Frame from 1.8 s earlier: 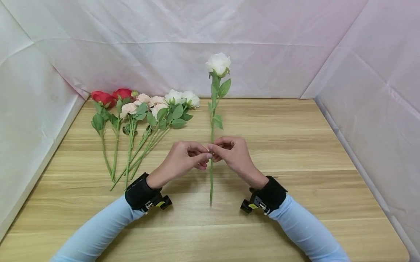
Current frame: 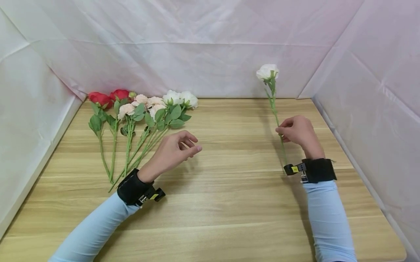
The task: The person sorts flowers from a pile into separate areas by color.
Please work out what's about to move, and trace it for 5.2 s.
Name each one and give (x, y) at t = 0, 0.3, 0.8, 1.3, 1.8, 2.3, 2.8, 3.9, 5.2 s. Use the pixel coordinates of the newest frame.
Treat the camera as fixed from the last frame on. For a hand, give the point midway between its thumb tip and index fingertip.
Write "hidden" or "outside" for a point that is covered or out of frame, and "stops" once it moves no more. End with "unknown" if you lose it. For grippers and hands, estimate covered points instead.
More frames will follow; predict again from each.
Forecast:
white rose: (276, 115) (287, 118) (294, 126) (294, 131) stops
left hand: (198, 146) (199, 147) (198, 147) (199, 147) (199, 147) (199, 147) (198, 147) (199, 148) (149, 142)
right hand: (278, 130) (289, 131) (298, 138) (300, 143) (301, 144) (302, 143) (298, 132) (236, 149) (233, 147)

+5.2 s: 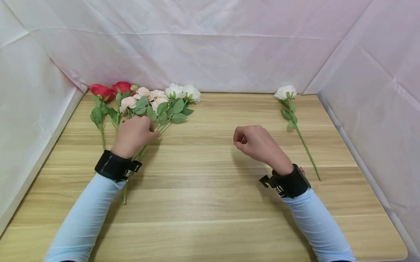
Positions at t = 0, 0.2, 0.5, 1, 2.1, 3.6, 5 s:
white rose: (162, 128) (162, 128) (162, 127) (161, 125) (159, 118) (168, 110) (211, 122)
left hand: (151, 137) (151, 140) (148, 139) (148, 136) (148, 126) (164, 130) (204, 153)
right hand: (236, 144) (236, 144) (235, 145) (233, 145) (234, 146) (227, 143) (205, 149)

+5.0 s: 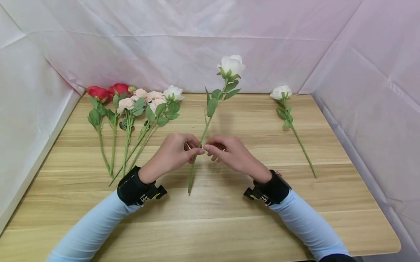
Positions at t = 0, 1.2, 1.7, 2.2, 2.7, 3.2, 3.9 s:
white rose: (209, 122) (216, 124) (220, 119) (242, 111) (275, 110) (283, 118) (282, 125)
left hand: (203, 152) (209, 158) (207, 157) (205, 154) stops
right hand: (203, 149) (206, 151) (214, 145) (240, 130) (274, 124) (287, 131) (291, 135)

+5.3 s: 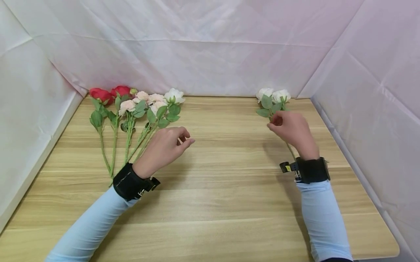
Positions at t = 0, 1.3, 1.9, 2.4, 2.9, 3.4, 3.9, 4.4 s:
white rose: (155, 130) (155, 130) (155, 130) (154, 131) (151, 126) (146, 112) (147, 109) (154, 110)
left hand: (191, 141) (159, 122) (147, 139) (147, 141) (144, 134) (141, 121) (143, 118) (152, 122)
right hand: (271, 125) (235, 140) stops

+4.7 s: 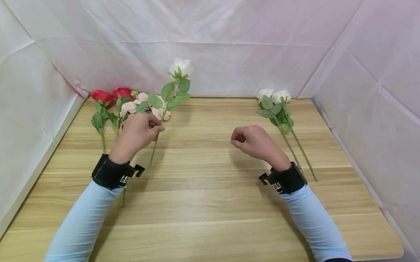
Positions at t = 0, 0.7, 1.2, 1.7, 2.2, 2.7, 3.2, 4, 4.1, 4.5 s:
white rose: (163, 114) (195, 128) (206, 132) (209, 134) (209, 134) (214, 129) (232, 123) (288, 115) (290, 117) (291, 121)
left hand: (162, 128) (191, 145) (202, 151) (205, 154) (206, 155) (205, 152) (202, 152) stops
right hand: (232, 143) (212, 148) (205, 147) (202, 149) (202, 150) (208, 146) (231, 135) (287, 124) (291, 126) (299, 129)

